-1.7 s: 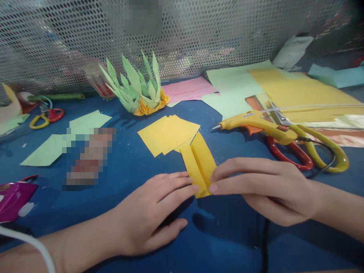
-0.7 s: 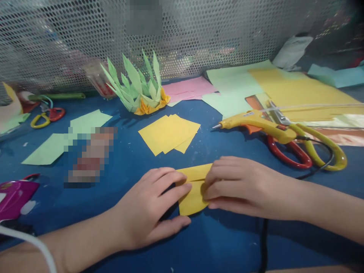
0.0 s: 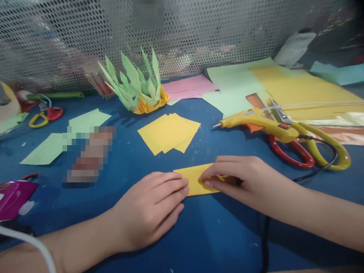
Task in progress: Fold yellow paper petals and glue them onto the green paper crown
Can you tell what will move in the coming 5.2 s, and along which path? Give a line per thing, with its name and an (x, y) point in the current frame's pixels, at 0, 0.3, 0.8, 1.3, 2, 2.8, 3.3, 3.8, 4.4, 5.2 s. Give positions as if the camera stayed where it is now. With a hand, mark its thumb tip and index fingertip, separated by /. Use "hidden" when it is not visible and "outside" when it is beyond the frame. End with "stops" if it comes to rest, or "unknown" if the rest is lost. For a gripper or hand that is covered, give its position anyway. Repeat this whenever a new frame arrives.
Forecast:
yellow folded paper piece: (200, 180) (201, 180) (200, 180) (200, 181) (205, 181) (211, 203) (201, 193) (195, 182) (194, 181) (203, 207)
left hand: (182, 204)/(192, 194) (183, 208)/(191, 198) (182, 208)/(190, 197) (181, 211)/(191, 196) (174, 205)/(172, 212) (175, 194)/(188, 186) (184, 214)/(194, 205) (186, 222)/(196, 211) (182, 223)/(197, 209) (189, 227)/(192, 220)
right hand: (210, 179)/(204, 185) (209, 179)/(205, 185) (211, 179)/(198, 184) (215, 187)/(195, 195) (234, 164)/(230, 181) (224, 187)/(201, 195) (216, 188)/(213, 193) (209, 180)/(220, 191) (202, 181)/(219, 187) (216, 197)/(208, 207)

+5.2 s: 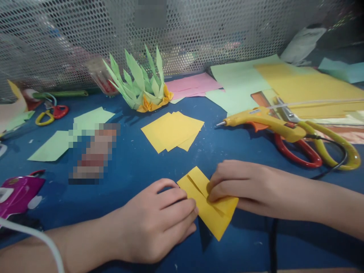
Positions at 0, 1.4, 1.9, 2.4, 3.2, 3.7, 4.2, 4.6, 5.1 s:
yellow folded paper piece: (208, 203) (194, 185) (194, 187) (193, 186) (194, 187) (196, 184) (194, 186) (190, 178) (189, 178)
left hand: (195, 223)/(198, 216) (187, 245)/(203, 225) (188, 250)/(205, 230) (186, 250)/(203, 230) (188, 243)/(209, 227) (185, 215)/(203, 204) (185, 200)/(189, 198) (183, 202)/(184, 203) (185, 202)/(197, 195)
right hand: (222, 194)/(214, 204) (208, 188)/(189, 189) (210, 187)/(190, 191) (207, 188)/(191, 190) (208, 187)/(192, 176) (210, 183)/(191, 164) (211, 190)/(201, 193) (201, 189)/(196, 184) (203, 183)/(195, 186)

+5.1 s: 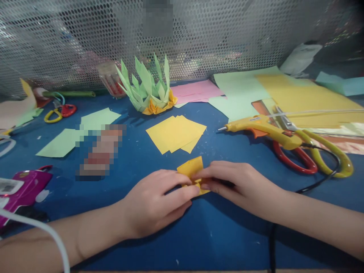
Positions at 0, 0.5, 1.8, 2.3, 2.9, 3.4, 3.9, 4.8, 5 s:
left hand: (189, 198)/(200, 193) (191, 203)/(191, 198) (188, 213)/(191, 202) (189, 215)/(197, 200) (186, 206)/(193, 188) (182, 194)/(191, 184) (187, 203)/(192, 189) (191, 208)/(201, 190) (190, 208)/(201, 191)
right hand: (206, 182)/(198, 184) (204, 183)/(203, 186) (224, 181)/(219, 196) (206, 195)/(197, 181) (212, 185)/(210, 194) (220, 171)/(213, 175) (214, 174)/(210, 175) (214, 178)/(205, 178) (216, 178)/(206, 177)

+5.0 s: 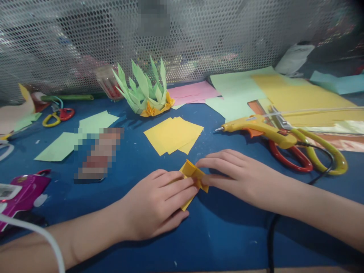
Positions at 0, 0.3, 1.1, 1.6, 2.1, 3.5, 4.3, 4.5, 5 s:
yellow folded paper piece: (191, 184) (192, 182) (190, 182) (191, 185) (208, 188) (204, 190) stops
left hand: (186, 209)/(198, 192) (186, 207)/(198, 190) (188, 208)/(196, 190) (192, 223)/(200, 182) (193, 247)/(204, 215) (182, 188)/(187, 172) (183, 186)/(187, 180) (182, 187)/(187, 178) (183, 186)/(190, 178)
right hand: (211, 179)/(203, 178) (214, 177)/(207, 177) (215, 188)/(199, 183) (218, 188)/(205, 186) (223, 170)/(211, 175) (209, 186)/(202, 186) (208, 186)/(205, 190) stops

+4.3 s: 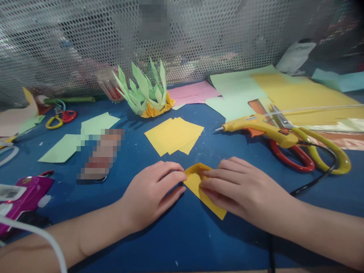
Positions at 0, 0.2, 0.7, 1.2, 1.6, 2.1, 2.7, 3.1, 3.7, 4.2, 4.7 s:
left hand: (183, 186)/(187, 180) (183, 187)/(187, 178) (183, 186)/(190, 178) (179, 187)/(186, 193) (183, 188)/(190, 182) (191, 183)/(187, 186) (190, 190)/(191, 186) (193, 195)/(194, 193) (182, 189)/(182, 190) stops
right hand: (208, 186)/(205, 190) (208, 187)/(206, 191) (208, 186)/(206, 191) (210, 186)/(199, 186) (206, 183)/(205, 186) (211, 191)/(204, 188) (212, 193)/(201, 187) (215, 193)/(201, 186) (217, 194)/(195, 187) (217, 197)/(194, 187) (201, 193)/(200, 194)

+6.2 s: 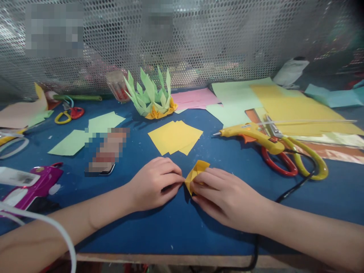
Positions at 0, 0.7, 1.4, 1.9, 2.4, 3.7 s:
yellow folded paper piece: (197, 178) (196, 178) (196, 180) (197, 181) (206, 187) (206, 187)
left hand: (181, 182)/(185, 183) (182, 182)/(185, 183) (182, 186)/(186, 185) (182, 190)/(185, 191) (183, 190)/(187, 190) (191, 195)/(194, 193)
right hand: (196, 195)/(193, 195) (196, 190)/(195, 195) (196, 195)/(198, 196) (201, 196)/(193, 192) (210, 166)/(198, 165) (202, 184)/(201, 179)

